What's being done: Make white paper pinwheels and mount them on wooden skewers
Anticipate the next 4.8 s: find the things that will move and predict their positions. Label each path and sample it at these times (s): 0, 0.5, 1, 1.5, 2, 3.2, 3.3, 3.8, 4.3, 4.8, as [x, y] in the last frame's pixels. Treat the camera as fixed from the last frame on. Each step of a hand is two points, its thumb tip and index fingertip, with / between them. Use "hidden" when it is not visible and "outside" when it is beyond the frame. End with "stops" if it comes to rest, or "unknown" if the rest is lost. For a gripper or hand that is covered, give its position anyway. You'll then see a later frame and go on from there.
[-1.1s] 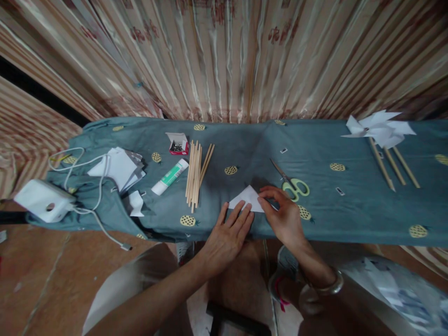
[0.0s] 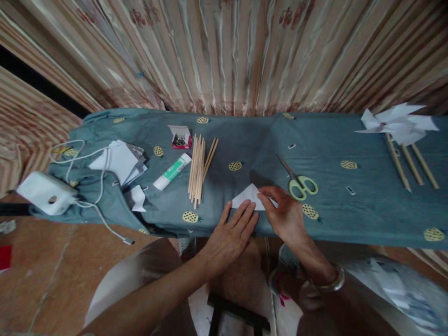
white square paper sheet: [249, 197] [251, 197] [253, 200] [255, 204] [261, 205] [256, 209] [256, 209] [250, 204] stops
left hand: [246, 233]/[257, 215] [249, 234]/[259, 215] [225, 234]/[235, 215] [233, 226]/[240, 205] [253, 219]/[269, 206] [245, 218]/[247, 215] [243, 218]/[245, 205] [253, 238]/[268, 219] [256, 241]/[264, 215] [256, 242]/[264, 214]
right hand: [260, 194]/[258, 193] [257, 200]/[259, 185] [287, 211]/[282, 193] [274, 210]/[273, 213] [273, 228]/[262, 224] [274, 217]/[269, 218] [273, 213]/[268, 215] [270, 211]/[268, 216] stops

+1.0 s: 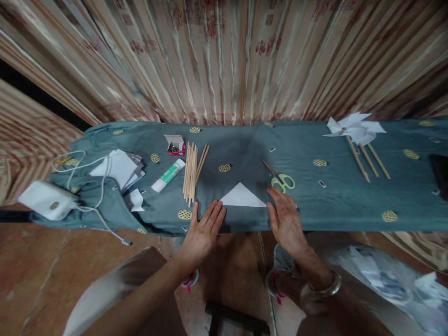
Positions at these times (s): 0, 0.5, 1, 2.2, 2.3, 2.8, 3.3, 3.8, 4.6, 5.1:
left hand: [217, 229]/[225, 211] [223, 219]/[228, 200] [239, 211]/[252, 199] [234, 212]/[235, 210] [232, 212]/[233, 201] [241, 229]/[253, 211] [245, 234]/[250, 210] [245, 235]/[250, 208] [220, 234]/[229, 214] [220, 233]/[225, 216]
right hand: [269, 204]/[265, 189] [258, 203]/[258, 206] [256, 217]/[248, 216] [258, 209]/[254, 211] [257, 206]/[254, 209] [255, 204]/[254, 209] [254, 203]/[255, 208] [254, 202]/[255, 208] [266, 205]/[264, 207] [256, 210]/[257, 205]

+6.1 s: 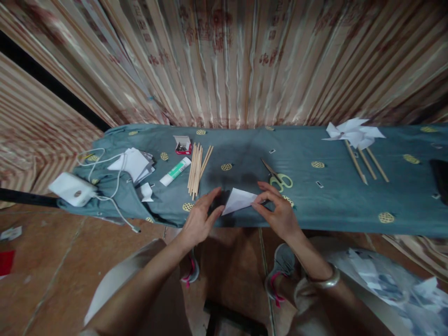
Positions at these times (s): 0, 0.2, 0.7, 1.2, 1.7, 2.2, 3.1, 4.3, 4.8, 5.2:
white square paper sheet: [239, 200] [239, 193] [242, 189] [238, 175] [230, 162] [231, 167] [234, 170] [235, 171] [238, 173] [239, 174]
green-handled scissors: [276, 177] [276, 177] [276, 177] [275, 181] [266, 195] [264, 206] stops
left hand: [223, 206]/[221, 190] [225, 192]/[229, 190] [239, 191]/[234, 198] [233, 178]/[232, 180] [228, 167]/[226, 167] [228, 172]/[227, 173] [229, 176]/[228, 178] [231, 177]/[229, 178] [232, 178]/[231, 178] [233, 179]/[232, 179]
right hand: [254, 203]/[256, 204] [253, 202]/[254, 203] [279, 181]/[276, 173] [278, 187]/[277, 182] [267, 199]/[258, 195] [261, 215]/[253, 204] [258, 217]/[252, 207] stops

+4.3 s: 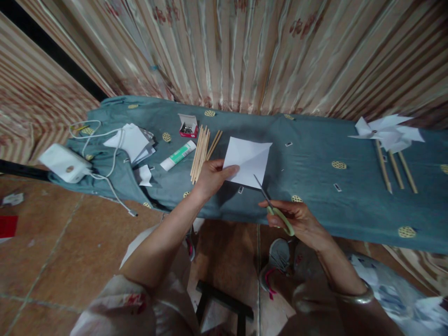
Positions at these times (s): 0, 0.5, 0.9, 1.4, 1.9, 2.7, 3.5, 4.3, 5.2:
white square paper sheet: [246, 162] [249, 165] [251, 166] [252, 168] [253, 169] [254, 169] [256, 179] [264, 170] [241, 157]
green-handled scissors: [272, 206] [271, 207] [271, 206] [271, 207] [271, 207] [272, 207] [313, 183] [289, 179] [270, 211]
left hand: [241, 169]/[239, 169] [243, 170]/[240, 170] [244, 171]/[241, 172] [247, 173]/[243, 175] [247, 174]/[244, 174] [248, 174]/[244, 176] [249, 182]/[246, 183] [278, 199]/[272, 186] [248, 168]/[243, 164]
right hand: [268, 219]/[260, 207] [267, 220]/[260, 208] [267, 219]/[260, 208] [268, 220]/[261, 208] [268, 220]/[262, 209] [269, 219]/[261, 210] [293, 196]/[296, 182] [269, 187]/[279, 179] [265, 222]/[258, 214]

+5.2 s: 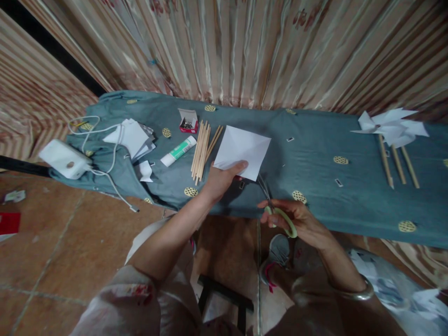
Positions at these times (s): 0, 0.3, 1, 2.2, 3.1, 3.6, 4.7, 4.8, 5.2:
white square paper sheet: [242, 152] [245, 156] [248, 157] [248, 157] [252, 161] [254, 162] [256, 165] stops
left hand: [249, 163]/[244, 159] [251, 166]/[247, 165] [254, 167]/[248, 167] [253, 167]/[250, 166] [253, 176]/[250, 174] [254, 178]/[251, 174] [257, 180]/[253, 176] stops

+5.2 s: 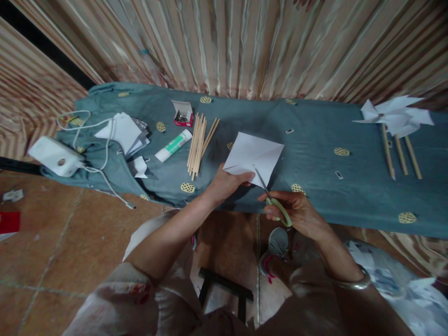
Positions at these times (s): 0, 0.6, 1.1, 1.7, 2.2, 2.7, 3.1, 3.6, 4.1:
white square paper sheet: [253, 159] [254, 158] [249, 154] [263, 166] [277, 178] [317, 158] [296, 158] [257, 159] [222, 157]
green-handled scissors: [270, 198] [269, 197] [269, 201] [314, 174] [311, 162] [363, 158] [337, 158] [313, 186] [259, 211]
left hand: [255, 175]/[250, 170] [255, 174]/[250, 171] [251, 169]/[247, 165] [253, 176]/[253, 176] [267, 188]/[265, 190] [282, 189]/[281, 190] [300, 161]/[290, 159] [259, 166]/[251, 162] [235, 172]/[224, 160]
right hand: [263, 211]/[260, 203] [263, 211]/[260, 203] [262, 215]/[259, 206] [304, 181]/[295, 174] [285, 170]/[293, 160] [329, 155]/[337, 157] [313, 157]/[313, 156] [303, 194]/[286, 183] [253, 222]/[240, 201]

